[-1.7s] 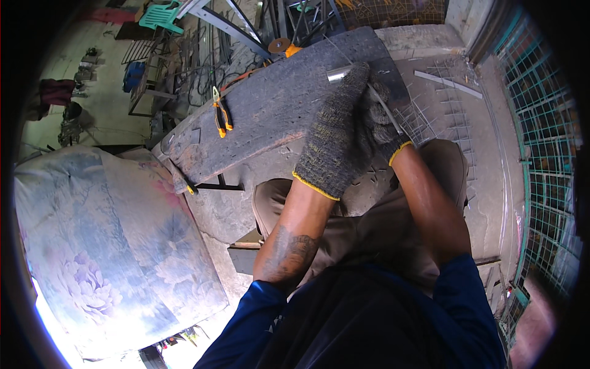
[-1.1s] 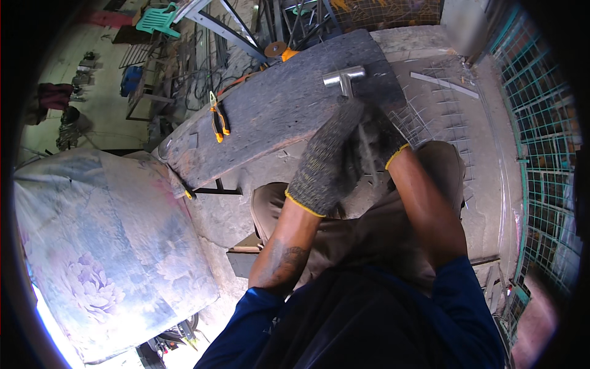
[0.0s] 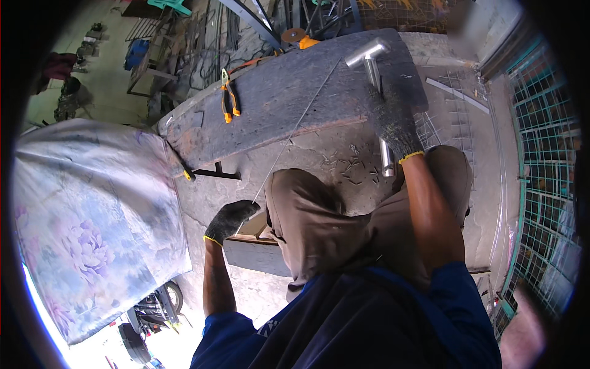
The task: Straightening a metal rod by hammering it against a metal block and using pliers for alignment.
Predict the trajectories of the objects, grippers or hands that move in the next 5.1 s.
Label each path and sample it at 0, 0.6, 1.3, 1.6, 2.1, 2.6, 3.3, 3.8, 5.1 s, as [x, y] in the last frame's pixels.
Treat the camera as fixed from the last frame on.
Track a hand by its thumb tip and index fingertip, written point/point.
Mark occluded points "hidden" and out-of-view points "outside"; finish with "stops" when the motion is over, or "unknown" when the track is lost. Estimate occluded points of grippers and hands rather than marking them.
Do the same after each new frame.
silver T-shaped metal hammer: [377, 94] [364, 69] [359, 80] [355, 85] [352, 88] [378, 86] [383, 92] stops
long thin metal rod: [292, 135] [294, 130] [296, 132] [294, 135] [291, 138] [324, 121] [321, 101] [380, 87] [291, 132]
left hand: [251, 211]/[255, 209] [246, 205]/[252, 201] [245, 205]/[250, 201] [245, 206]/[251, 201] [245, 207]/[250, 202] [294, 201]/[298, 205] [302, 79]/[326, 98] [375, 91]/[385, 82] [262, 196]/[269, 197]
right hand: [365, 88]/[372, 88] [355, 59]/[358, 49] [348, 72]/[353, 67] [343, 78]/[349, 72] [340, 83]/[345, 87] [364, 65]/[364, 78] [372, 73]/[374, 85] [372, 75]/[370, 86] [379, 71]/[376, 78]

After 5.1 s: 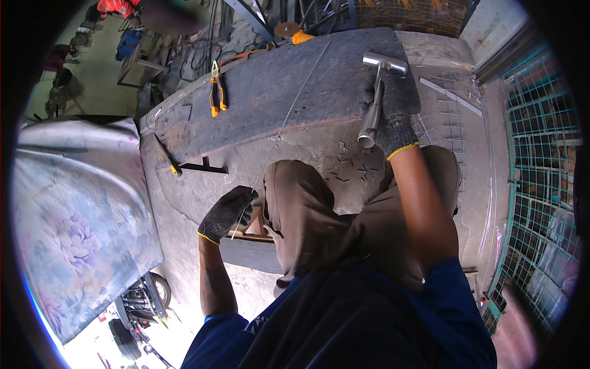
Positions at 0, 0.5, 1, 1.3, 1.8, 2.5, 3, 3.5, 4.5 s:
silver T-shaped metal hammer: [377, 95] [364, 72] [358, 78] [374, 92] [373, 87] [376, 89] [377, 88] [371, 92] [368, 90]
long thin metal rod: [280, 132] [289, 127] [286, 126] [284, 130] [365, 96] [376, 79] [379, 82] [228, 79] [174, 112]
left hand: [249, 197]/[256, 197] [245, 195]/[249, 199] [241, 200]/[246, 204] [276, 189]/[289, 181] [349, 95]/[369, 81] [372, 102]/[372, 77] [358, 87]/[378, 75] [274, 90]/[275, 86] [89, 134]/[95, 116]
right hand: [373, 73]/[369, 80] [349, 77]/[352, 84] [346, 73]/[349, 84] [367, 72]/[365, 81] [363, 81]/[355, 80] [358, 92]/[358, 72] [359, 78]/[355, 76] [360, 78]/[359, 89] [356, 76]/[354, 89]

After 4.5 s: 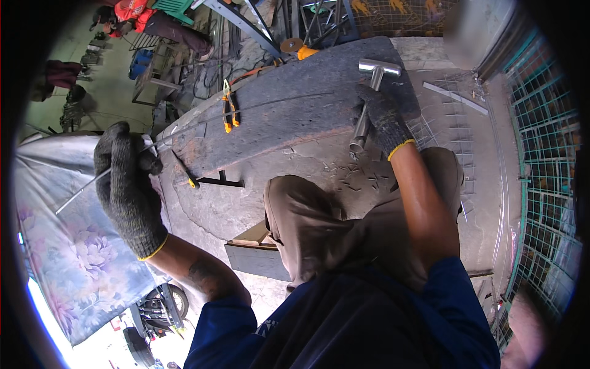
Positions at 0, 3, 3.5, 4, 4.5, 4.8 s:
long thin metal rod: [194, 125] hidden [303, 143] [308, 141] [300, 142] [301, 141]
left hand: [118, 140]/[122, 125] [323, 197]/[333, 171] [276, 261]/[283, 226] [280, 240]/[284, 227] [265, 239]/[266, 232] [266, 239]/[266, 231]
right hand: [358, 86]/[358, 98] [362, 86]/[360, 100] [357, 90]/[360, 101] [362, 86]/[361, 96] [378, 83]/[364, 88] [373, 85]/[365, 89]

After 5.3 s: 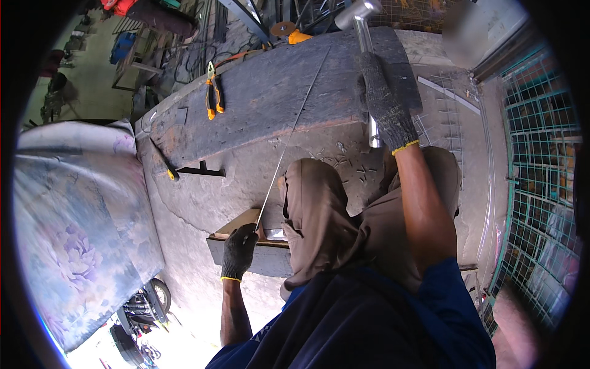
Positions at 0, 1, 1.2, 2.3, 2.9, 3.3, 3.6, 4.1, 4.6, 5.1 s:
silver T-shaped metal hammer: [369, 63] [348, 65] [349, 70] [344, 79] [344, 82] [336, 88] [337, 91] [338, 91] [336, 96] [329, 99]
long thin metal rod: [290, 136] [295, 138] [295, 140] [292, 142] [293, 140] [299, 120] [299, 117] [302, 106] [307, 94] [309, 85]
left hand: [254, 236]/[253, 228] [255, 234]/[254, 229] [256, 234]/[255, 228] [256, 230]/[255, 223] [256, 222]/[255, 215] [259, 213]/[258, 204] [259, 210]/[259, 201] [265, 199]/[264, 188] [270, 184]/[270, 174] [275, 169]/[275, 158]
right hand: [362, 61]/[356, 68] [342, 68]/[348, 70] [342, 69]/[350, 70] [338, 84]/[344, 78] [340, 87]/[345, 79] [334, 95]/[340, 84] [334, 97]/[339, 86] [335, 98]/[341, 85] [333, 104]/[340, 96] [328, 110]/[332, 98]

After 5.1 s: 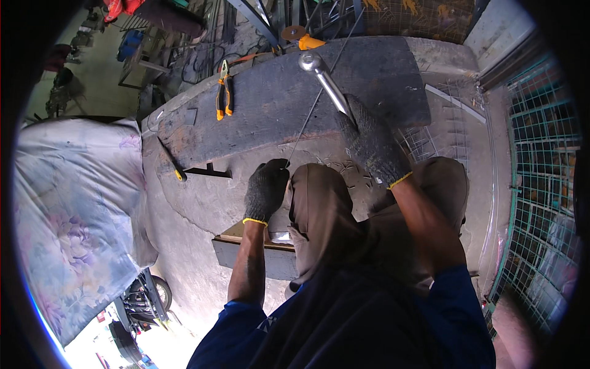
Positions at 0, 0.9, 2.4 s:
silver T-shaped metal hammer: [342, 106] [340, 130] [381, 98]
long thin metal rod: [322, 90] [326, 84] [304, 128]
left hand: [286, 172]/[286, 162] [300, 153]/[298, 146] [271, 226]/[274, 225]
right hand: [341, 117]/[345, 105] [341, 140]/[345, 130] [382, 87]/[373, 95]

